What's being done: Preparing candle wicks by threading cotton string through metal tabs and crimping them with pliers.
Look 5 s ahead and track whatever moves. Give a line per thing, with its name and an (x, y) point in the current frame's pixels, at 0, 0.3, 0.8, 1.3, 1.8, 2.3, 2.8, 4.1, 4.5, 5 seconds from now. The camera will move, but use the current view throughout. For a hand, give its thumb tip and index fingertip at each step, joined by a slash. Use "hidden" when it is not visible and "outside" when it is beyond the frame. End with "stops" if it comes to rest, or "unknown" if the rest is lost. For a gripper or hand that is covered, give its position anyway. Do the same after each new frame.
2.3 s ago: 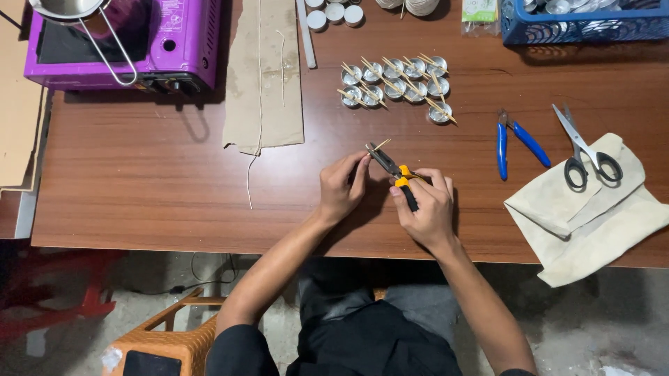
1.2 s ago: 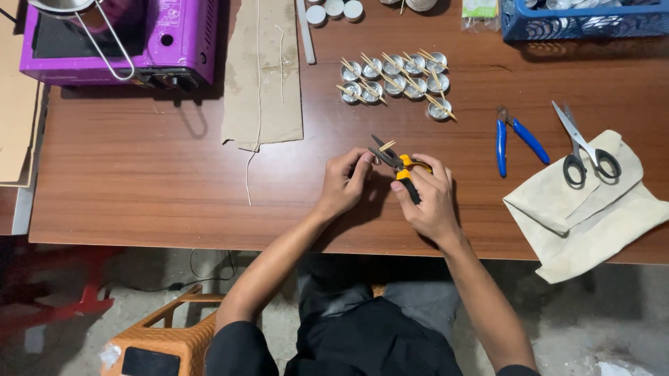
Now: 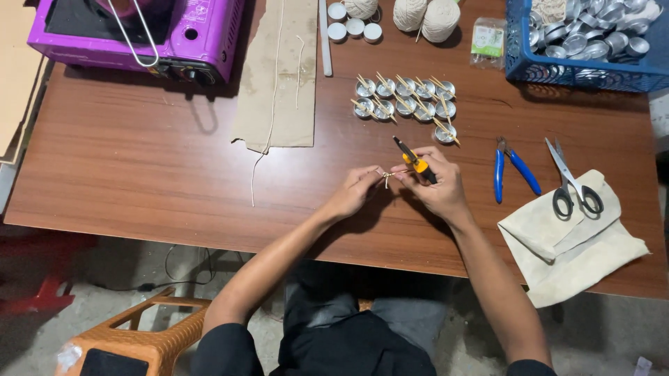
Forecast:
yellow and black needle-nose pliers: (417, 163) (422, 158) (453, 144) (451, 171) (440, 184) (435, 187) stops
wooden toothpick holder with cotton wick: (387, 174) (392, 171) (388, 164) (388, 174) (391, 183) (393, 184) stops
left hand: (382, 171)/(376, 190) (387, 172)/(380, 188) (378, 164)/(378, 183) (381, 170)/(372, 187) (386, 179)/(377, 194) (387, 181)/(377, 196) stops
right hand: (395, 174)/(420, 186) (403, 170)/(407, 171) (454, 148)/(441, 173) (443, 177)/(449, 170) (438, 189)/(449, 186) (433, 191)/(444, 192) (432, 192)/(444, 193) (431, 195)/(447, 199) (430, 195)/(445, 200) (430, 195)/(440, 195)

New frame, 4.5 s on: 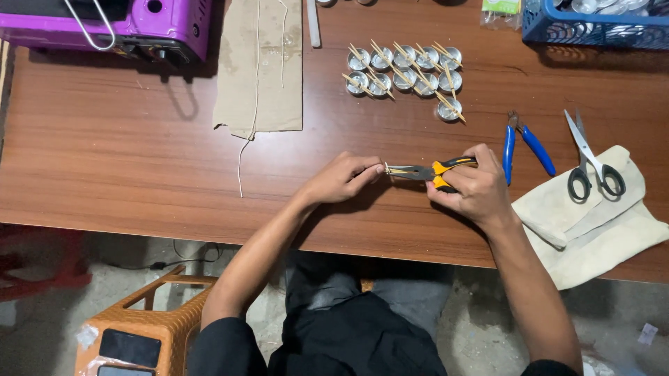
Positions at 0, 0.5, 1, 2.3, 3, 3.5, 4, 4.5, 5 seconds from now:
right hand: (431, 178)/(447, 184) (430, 178)/(442, 178) (431, 178)/(446, 181) (419, 176)/(446, 177) (395, 185)/(395, 179) (395, 181)/(396, 177) (395, 177)/(397, 176) stops

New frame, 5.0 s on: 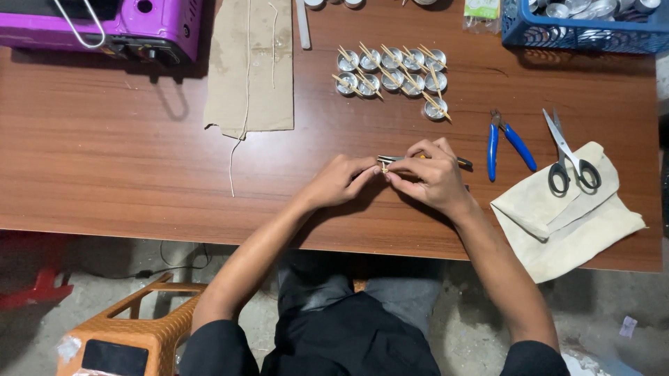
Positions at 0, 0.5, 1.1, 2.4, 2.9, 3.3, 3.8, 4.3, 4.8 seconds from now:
right hand: (389, 172)/(391, 169) (390, 171)/(391, 166) (422, 188)/(438, 155) (423, 178)/(451, 179) (421, 176)/(448, 178) (422, 175)/(448, 182) stops

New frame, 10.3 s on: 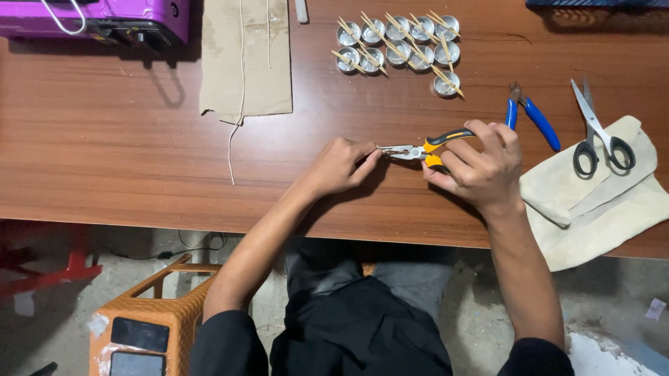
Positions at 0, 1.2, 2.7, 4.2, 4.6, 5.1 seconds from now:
yellow and black needle-nose pliers: (429, 153) (428, 156) (433, 152) (432, 153) (465, 118) (451, 144)
right hand: (424, 157)/(452, 162) (421, 168)/(448, 165) (434, 157)/(454, 161) (427, 157)/(451, 157) (456, 136)/(468, 147) (414, 163)/(445, 187)

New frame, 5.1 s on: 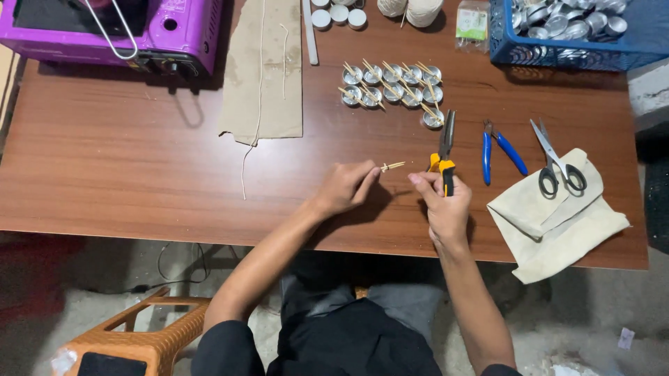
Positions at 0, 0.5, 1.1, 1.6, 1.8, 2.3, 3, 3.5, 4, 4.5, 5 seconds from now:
yellow and black needle-nose pliers: (442, 163) (427, 171) (426, 168) (430, 172) (433, 176) (431, 173) (434, 173) (430, 170) (418, 181) (400, 187) (399, 187)
wooden toothpick holder with cotton wick: (386, 168) (389, 183) (394, 187) (399, 193) (401, 194) (399, 186) (399, 185) (386, 169) (377, 158) stops
left hand: (377, 169)/(370, 182) (376, 188)/(367, 196) (381, 194)/(373, 198) (385, 197)/(378, 202) (388, 197)/(380, 202) (390, 188)/(381, 202) (389, 186)/(381, 202) (376, 167)/(373, 190) (369, 159)/(373, 179) (373, 163)/(372, 180) (373, 164)/(370, 181)
right hand: (411, 179)/(438, 201) (391, 188)/(423, 208) (393, 193)/(419, 206) (398, 197)/(422, 209) (401, 197)/(423, 211) (398, 191)/(420, 210) (400, 190)/(423, 209) (434, 188)/(421, 207) (415, 194)/(400, 188) (403, 198)/(386, 205) (402, 196)/(385, 207)

